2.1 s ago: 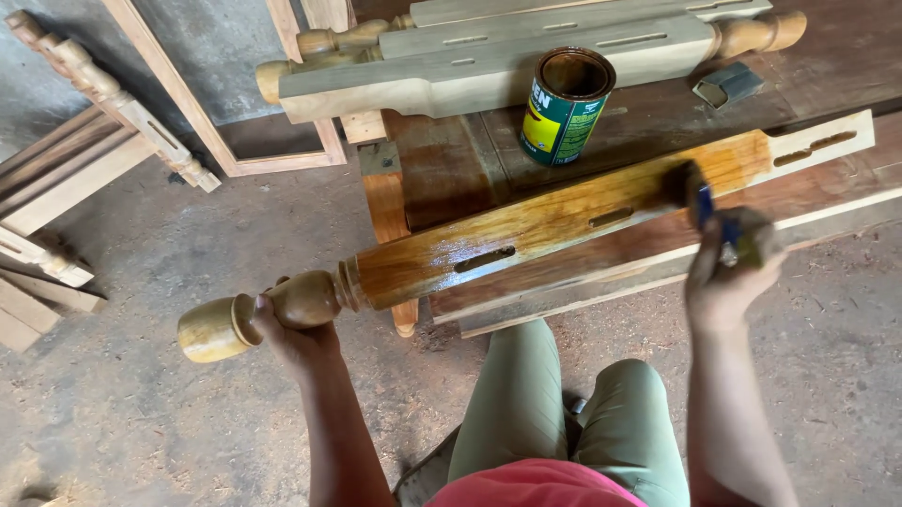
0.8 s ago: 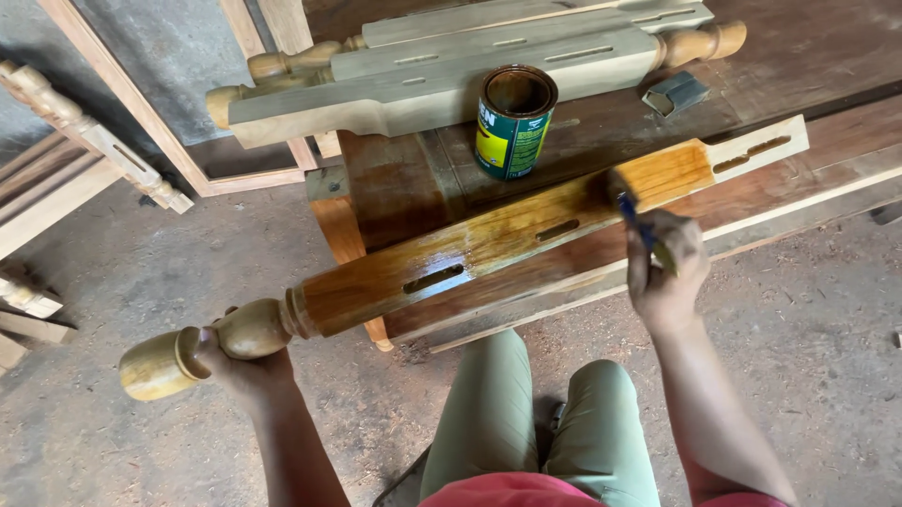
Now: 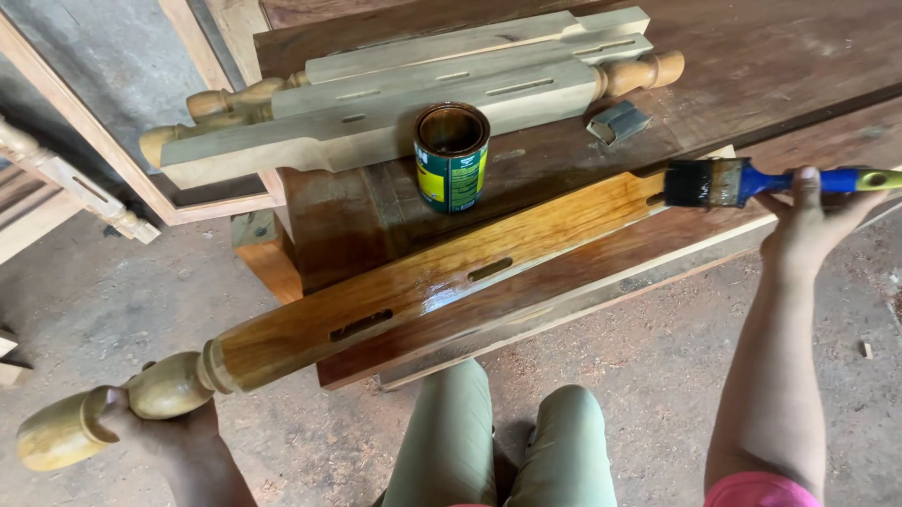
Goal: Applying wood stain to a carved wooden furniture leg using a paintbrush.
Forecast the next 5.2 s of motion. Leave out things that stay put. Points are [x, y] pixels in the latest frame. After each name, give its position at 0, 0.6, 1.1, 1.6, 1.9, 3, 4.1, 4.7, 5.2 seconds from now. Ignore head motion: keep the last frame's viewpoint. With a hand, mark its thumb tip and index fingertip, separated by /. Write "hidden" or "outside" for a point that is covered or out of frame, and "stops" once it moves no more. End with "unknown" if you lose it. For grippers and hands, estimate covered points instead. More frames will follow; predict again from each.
blue-handled paintbrush: [768, 182] [729, 189] [724, 185] [717, 188] [672, 242] [677, 220] [673, 213] [373, 385] [592, 356]
left hand: [108, 400]/[127, 374] [110, 400]/[128, 380] [113, 399]/[128, 379] [108, 398]/[125, 381] [110, 400]/[125, 382] [116, 396]/[131, 372] [115, 396]/[130, 373] [116, 399]/[135, 369] [120, 385]/[136, 359]
right hand: [807, 183]/[891, 178] [744, 191]/[763, 189] [730, 184]/[747, 190] [723, 187]/[736, 190] [666, 258]/[682, 261] [680, 226]/[698, 227] [676, 213]/[697, 212] [389, 411]/[412, 399] [642, 380]/[677, 367]

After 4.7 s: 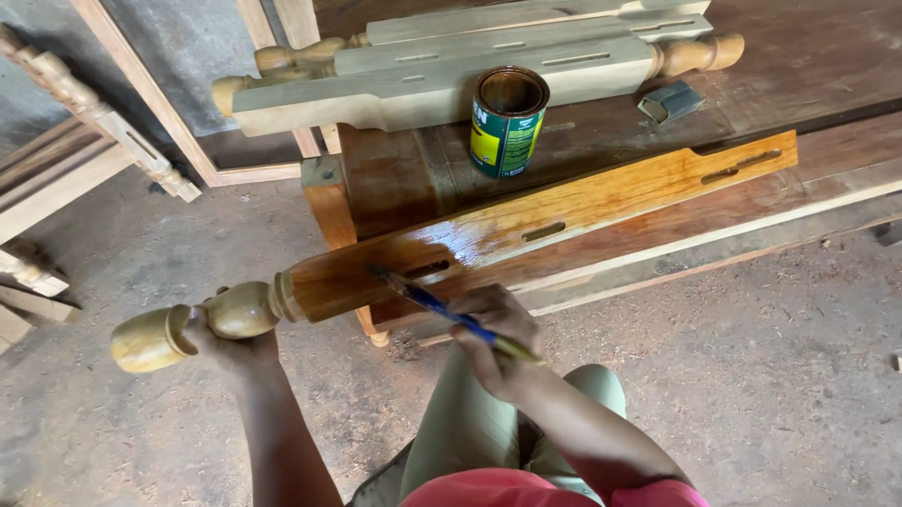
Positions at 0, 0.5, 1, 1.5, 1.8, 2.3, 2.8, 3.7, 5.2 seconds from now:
carved wooden furniture leg: [454, 245] [458, 251] [456, 250] [452, 250] [450, 255] [464, 263] [463, 264] [471, 263] [471, 262]
blue-handled paintbrush: [444, 310] [653, 307] [638, 436] outside [604, 459] [646, 415] [699, 385] [429, 318] [421, 332]
left hand: [192, 315]/[204, 293] [195, 302]/[206, 285] [194, 316]/[206, 301] [193, 336]/[205, 322] [195, 345]/[205, 323] [199, 307]/[225, 281] [189, 305]/[219, 280] [176, 320]/[210, 301] [193, 317]/[224, 299]
right hand: [454, 337]/[482, 323] [706, 329]/[742, 321] [669, 497]/[698, 460] outside outside/[657, 481] [728, 429]/[798, 414] [800, 464]/[811, 457] [460, 316]/[489, 301] [446, 331]/[482, 322]

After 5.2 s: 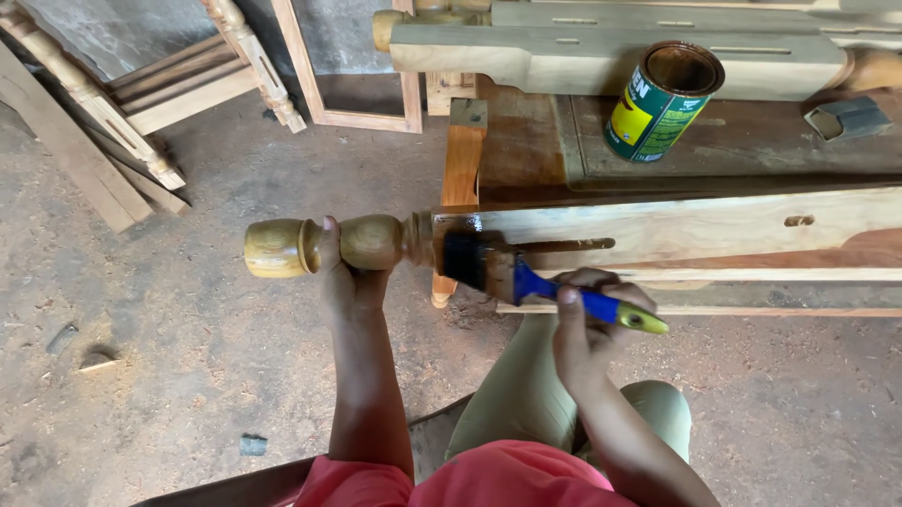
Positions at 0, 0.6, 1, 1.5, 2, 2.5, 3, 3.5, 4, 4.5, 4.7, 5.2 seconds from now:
blue-handled paintbrush: [543, 287] [582, 258] [658, 241] [622, 235] outside [589, 293] [646, 282] [572, 270] [621, 269] outside [719, 249] [663, 259]
left hand: [323, 224]/[344, 217] [324, 227]/[345, 217] [337, 231]/[344, 221] [339, 232]/[342, 219] [337, 232]/[338, 219] [333, 231]/[336, 218] [331, 232]/[336, 217] [332, 235]/[336, 221] [337, 237]/[337, 222] stops
right hand: [569, 293]/[614, 291] [605, 255]/[648, 255] [696, 243]/[751, 245] [667, 230]/[713, 225] outside [572, 307]/[603, 317] [668, 286]/[698, 286] [603, 273]/[626, 265] [664, 267]/[685, 264] outside [710, 253]/[720, 265] [691, 275]/[719, 270]

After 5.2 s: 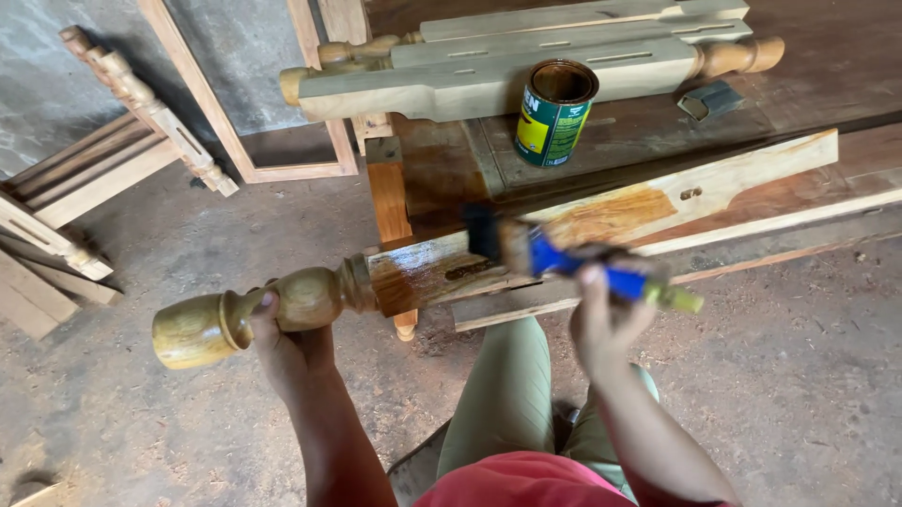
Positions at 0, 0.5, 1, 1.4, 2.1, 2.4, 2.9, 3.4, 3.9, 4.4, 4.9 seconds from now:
carved wooden furniture leg: [517, 249] [514, 247] [511, 251] [509, 252] [502, 252] [498, 250] stops
blue-handled paintbrush: [567, 262] [621, 248] [600, 248] [687, 239] [829, 197] [646, 241] [745, 246] [824, 223] [657, 295] [792, 242] [716, 269]
right hand: [591, 273]/[613, 263] [663, 246]/[679, 244] [638, 244]/[657, 240] [739, 228]/[752, 223] [853, 197]/[873, 202] [654, 262]/[672, 263] [790, 243]/[824, 251] [848, 227]/[880, 236] [667, 312]/[699, 311] [811, 250]/[848, 253] [748, 268]/[777, 268]

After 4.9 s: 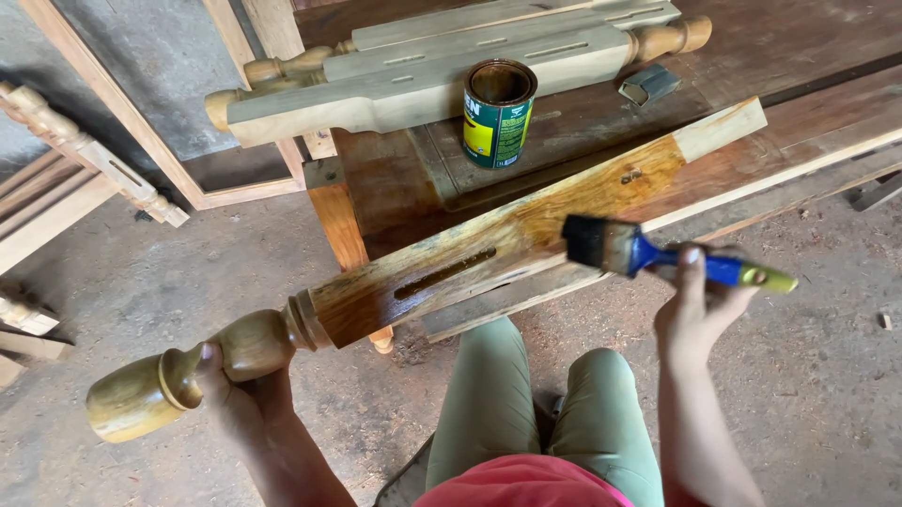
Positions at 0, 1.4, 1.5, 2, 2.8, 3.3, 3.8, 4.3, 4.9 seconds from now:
carved wooden furniture leg: [451, 259] [448, 271] [446, 274] [425, 283] stops
blue-handled paintbrush: [665, 258] [753, 158] [778, 147] [862, 100] [762, 144] [851, 91] [807, 114] [828, 91] [796, 98]
left hand: [206, 352]/[204, 332] [191, 374]/[206, 353] [186, 379]/[195, 357] [163, 369]/[217, 363] [176, 372]/[224, 356] [117, 361]/[173, 345] [126, 350]/[181, 335] [132, 359]/[182, 341] [167, 370]/[207, 352]
right hand: [694, 255]/[721, 250] [796, 141]/[817, 139] [819, 130]/[848, 127] [892, 93]/outside [796, 128]/[817, 124] [878, 83]/outside [847, 100]/[889, 86] [842, 93]/[856, 84] [814, 90]/[832, 82]

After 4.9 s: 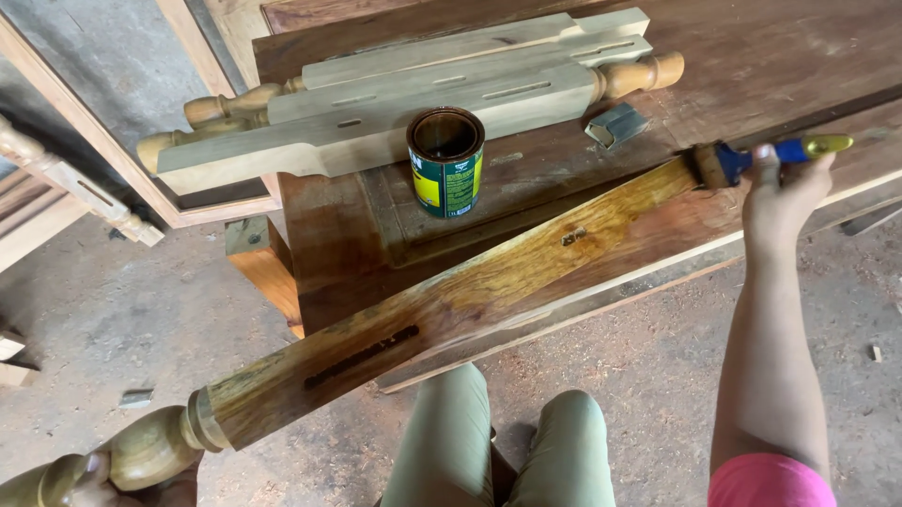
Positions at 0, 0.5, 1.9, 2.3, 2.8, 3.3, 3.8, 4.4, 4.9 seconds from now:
carved wooden furniture leg: [378, 335] [380, 338] hidden [383, 340] [390, 341] [386, 343] [382, 352] [384, 353] [366, 355]
blue-handled paintbrush: [750, 159] [700, 208] [692, 177] [542, 91] [463, 95] [448, 114] [478, 87] [484, 100] [558, 126]
right hand: [768, 152]/[785, 146] [721, 197]/[747, 191] [702, 162]/[720, 158] [560, 70]/[584, 57] [457, 76]/[477, 60] [435, 119]/[455, 98] [479, 60]/[500, 46] [482, 76]/[507, 57] [598, 123]/[582, 125]

